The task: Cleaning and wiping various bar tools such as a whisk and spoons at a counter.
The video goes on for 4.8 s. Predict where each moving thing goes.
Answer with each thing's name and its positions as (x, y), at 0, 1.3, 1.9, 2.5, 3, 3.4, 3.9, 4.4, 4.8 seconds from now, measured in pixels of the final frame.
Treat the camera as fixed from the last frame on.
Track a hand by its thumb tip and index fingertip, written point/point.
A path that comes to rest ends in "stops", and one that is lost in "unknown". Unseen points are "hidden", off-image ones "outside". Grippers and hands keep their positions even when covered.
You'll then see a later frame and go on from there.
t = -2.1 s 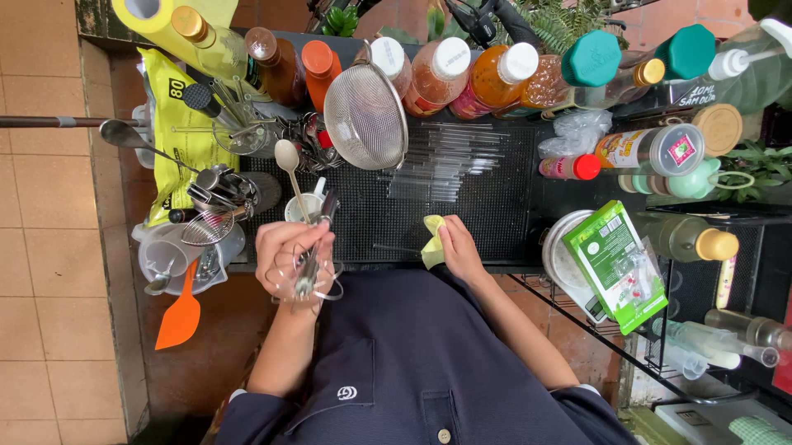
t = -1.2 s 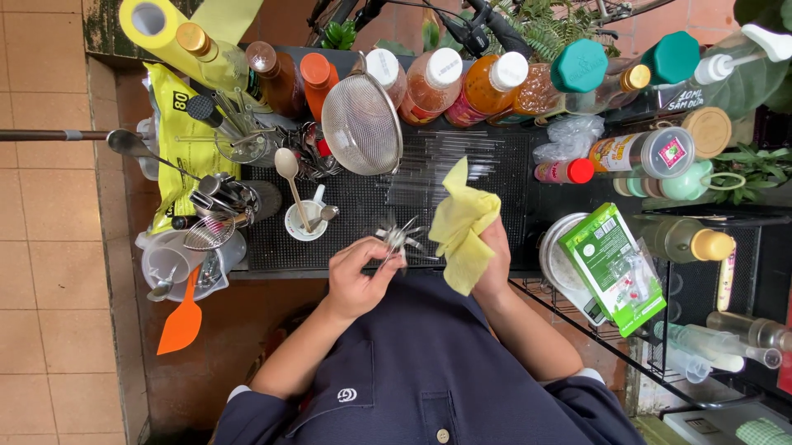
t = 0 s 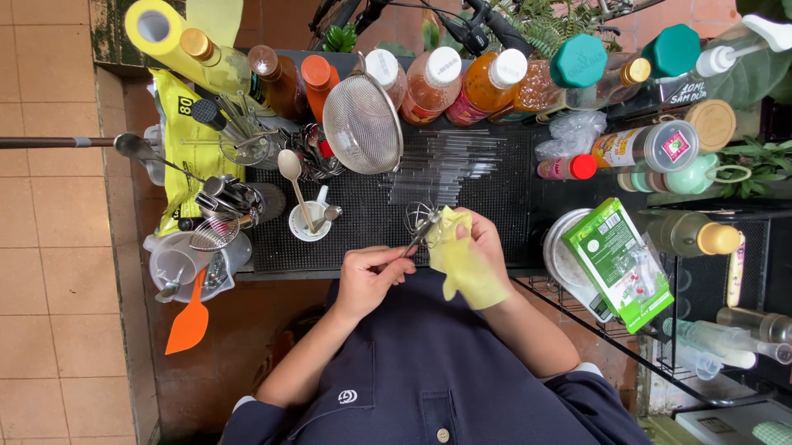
yellow cloth: (460, 257) (492, 197) (476, 211) (483, 188) (477, 184) (483, 194) (478, 210) (539, 190) (475, 212)
left hand: (407, 260)/(413, 248) (409, 269)/(416, 253) (416, 265)/(423, 247) (412, 262)/(412, 239) (419, 264)/(422, 241) (409, 272)/(410, 248) (408, 261)/(420, 253) (397, 252)/(402, 237) (399, 251)/(401, 235)
right hand: (457, 220)/(441, 226) (462, 234)/(471, 210) (472, 239)/(466, 209) (480, 210)/(468, 204) (455, 218)/(459, 206) (486, 224)/(476, 214) (461, 233)/(470, 218) (494, 240)/(533, 213) (462, 245)/(461, 228)

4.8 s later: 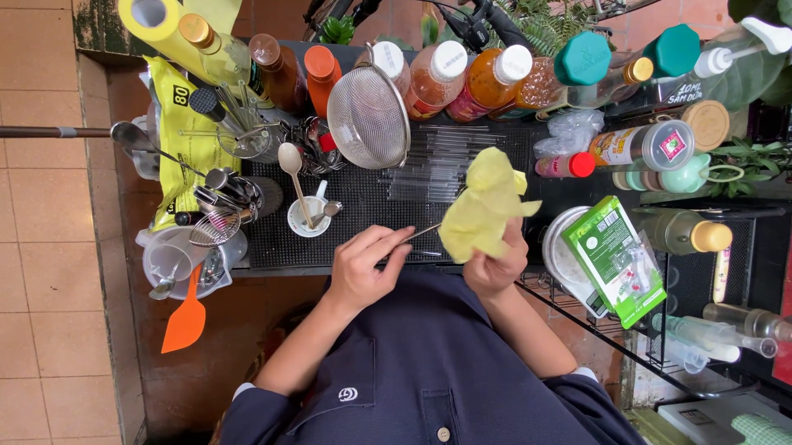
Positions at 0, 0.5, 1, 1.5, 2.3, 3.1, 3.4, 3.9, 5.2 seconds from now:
metal push whisk: (410, 237) (414, 242) (405, 239) (410, 234) (425, 231) (413, 224) (401, 216) (414, 204) (455, 171)
yellow cloth: (485, 205) (498, 178) (449, 200) (454, 193) (486, 217) (479, 265) (474, 325) (447, 222) (416, 225)
left hand: (408, 245)/(410, 228) (404, 247)/(406, 238) (404, 243)/(402, 238) (405, 241)/(404, 233) (412, 248)/(418, 232) (403, 241)/(410, 242) (390, 236)/(403, 238) (408, 252)/(421, 228) (407, 252)/(411, 260)
right hand: (472, 238)/(470, 221) (490, 206)/(495, 190) (450, 240)/(448, 227) (475, 200)/(467, 180) (422, 239)/(403, 220) (431, 239)/(449, 214) (450, 330)/(461, 323) (444, 200)/(445, 187) (437, 239)/(420, 227)

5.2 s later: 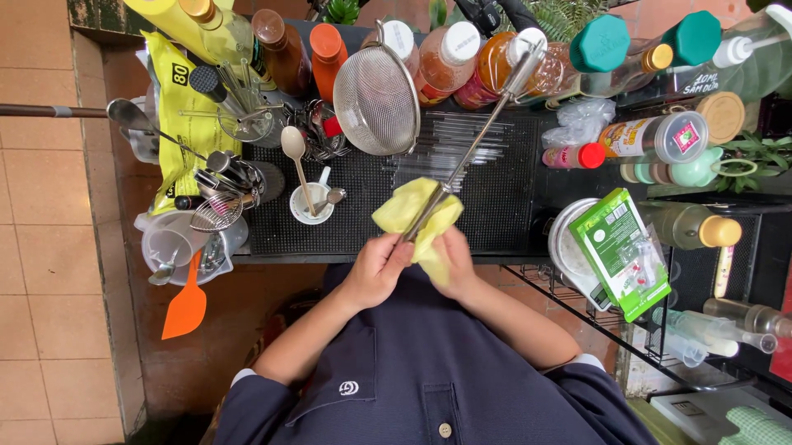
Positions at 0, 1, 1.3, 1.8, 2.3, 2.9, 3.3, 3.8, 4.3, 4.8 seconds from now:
metal push whisk: (463, 164) (489, 206) (495, 204) (485, 202) (498, 191) (494, 200) (487, 202) (490, 188) (468, 194) (354, 240)
yellow cloth: (420, 219) (536, 177) (478, 233) (433, 249) (469, 217) (500, 197) (488, 204) (465, 210) (422, 252) (396, 276)
left hand: (412, 247)/(414, 255) (428, 260)/(434, 258) (412, 262)/(427, 302) (411, 259)/(426, 286) (429, 259)/(420, 228) (411, 255)/(433, 259) (407, 259)/(422, 255) (418, 251)/(429, 244) (411, 283)/(402, 266) (350, 220)/(368, 207)
right hand: (441, 234)/(424, 220) (539, 170)/(527, 171) (497, 213)/(454, 216) (440, 260)/(424, 239) (481, 205)/(468, 189) (515, 193)/(488, 172) (496, 199)/(485, 174) (478, 211)/(463, 192) (433, 250)/(418, 231) (396, 277)/(388, 278)

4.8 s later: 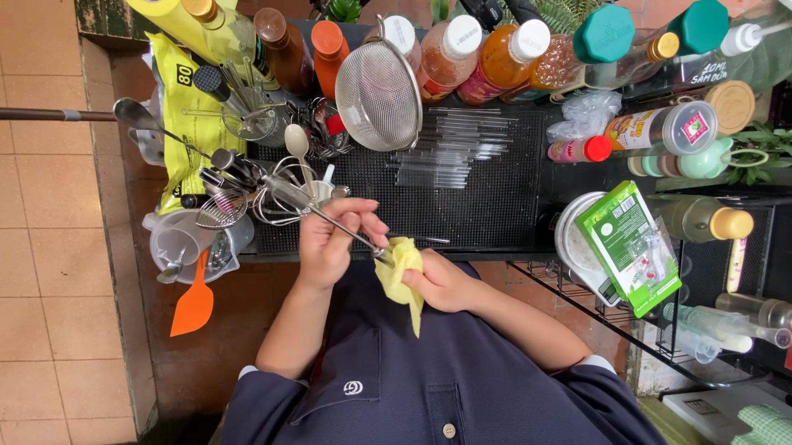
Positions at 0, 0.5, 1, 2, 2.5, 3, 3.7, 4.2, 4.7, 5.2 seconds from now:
metal push whisk: (359, 239) (336, 234) (357, 237) (367, 240) (394, 244) (355, 234) (344, 237) (360, 234) (315, 238) (356, 266)
yellow cloth: (401, 274) (398, 271) (402, 267) (423, 270) (411, 265) (376, 248) (408, 219) (394, 208) (378, 277) (396, 302)
left hand: (354, 218)/(373, 205) (323, 226)/(327, 214) (360, 232)/(362, 225) (323, 222)/(337, 212) (401, 248)/(408, 240) (337, 218)/(345, 216) (317, 223)/(336, 225) (346, 226)/(360, 224) (252, 212)/(266, 208) (319, 256)/(332, 255)
right hand: (402, 276)/(394, 277) (398, 272)/(388, 274) (402, 270)/(392, 265) (425, 267)/(410, 271) (409, 255)/(403, 266) (386, 249)/(379, 256) (384, 263)/(410, 202) (379, 264)/(390, 225) (376, 273)/(366, 273) (400, 285)/(382, 295)

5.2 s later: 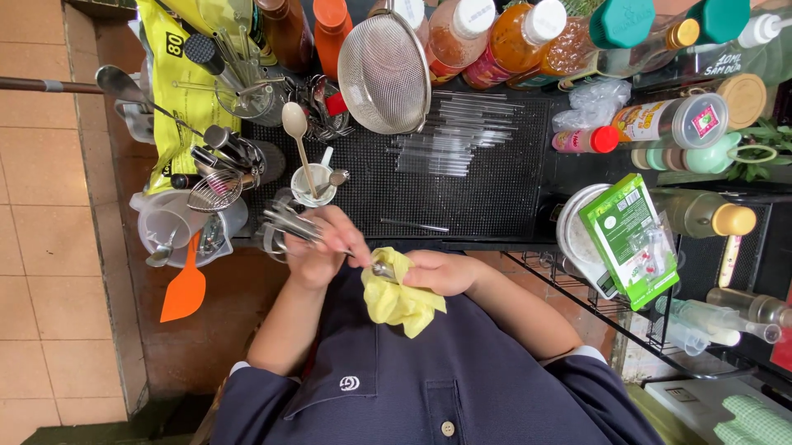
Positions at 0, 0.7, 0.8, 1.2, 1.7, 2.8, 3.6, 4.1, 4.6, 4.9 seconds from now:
metal push whisk: (360, 258) (443, 200) (440, 201) (434, 204) stops
yellow cloth: (397, 294) (443, 196) (436, 195) (451, 194) (481, 176) (488, 197) (510, 186) (491, 204) (482, 223) (482, 205)
long beige spoon: (302, 150) (302, 150) (302, 150) (302, 150) (322, 154) (466, 226) (480, 216) (446, 214) (441, 221) (433, 214)
left hand: (323, 248)/(337, 247) (335, 188)/(339, 175) (324, 182)/(323, 169) (317, 177)/(313, 164) (331, 178)/(328, 164) (431, 240)/(441, 222) (422, 239)/(437, 225) (385, 218)/(397, 208) (386, 220)/(399, 215) (382, 216)/(394, 208)
right hand: (403, 278)/(383, 287) (448, 209)/(444, 199) (446, 208)/(436, 193) (453, 196)/(449, 190) (503, 183)/(483, 170) (483, 201)/(487, 185) (518, 195)/(514, 180) (493, 221)/(486, 209) (471, 224)/(470, 216) (487, 218)/(467, 206)

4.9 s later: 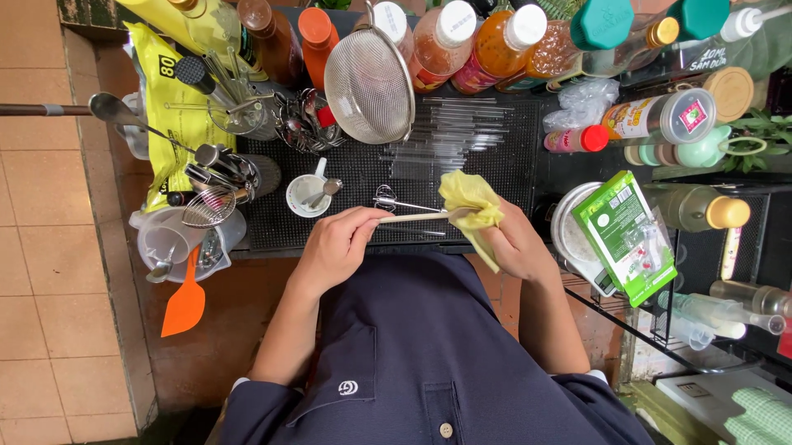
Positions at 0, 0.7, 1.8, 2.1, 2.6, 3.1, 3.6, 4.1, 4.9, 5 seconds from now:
yellow cloth: (471, 206) (456, 213) (449, 179) (444, 199) (389, 219) (440, 193) (479, 203) (449, 210) (489, 197) (496, 193)
long beige spoon: (421, 218) (407, 224) (395, 209) (405, 218) (407, 205) (419, 213) (453, 228) (461, 215) (472, 212) (468, 212)
left hand: (374, 222)/(386, 213) (357, 228)/(372, 221) (355, 235)/(363, 223) (356, 243)/(369, 234) (358, 237)/(363, 244) (382, 252)/(396, 256) (407, 252)/(416, 254) (423, 243)/(435, 243) (433, 230)/(437, 256) (427, 227)/(431, 255)
right hand: (477, 219)/(457, 208) (466, 212)/(459, 197) (448, 181)/(453, 162) (448, 193)/(447, 180) (389, 229)/(383, 220) (452, 197)/(444, 184) (492, 199)/(483, 188) (460, 218)/(454, 210) (499, 198)/(495, 173) (510, 191)/(498, 170)

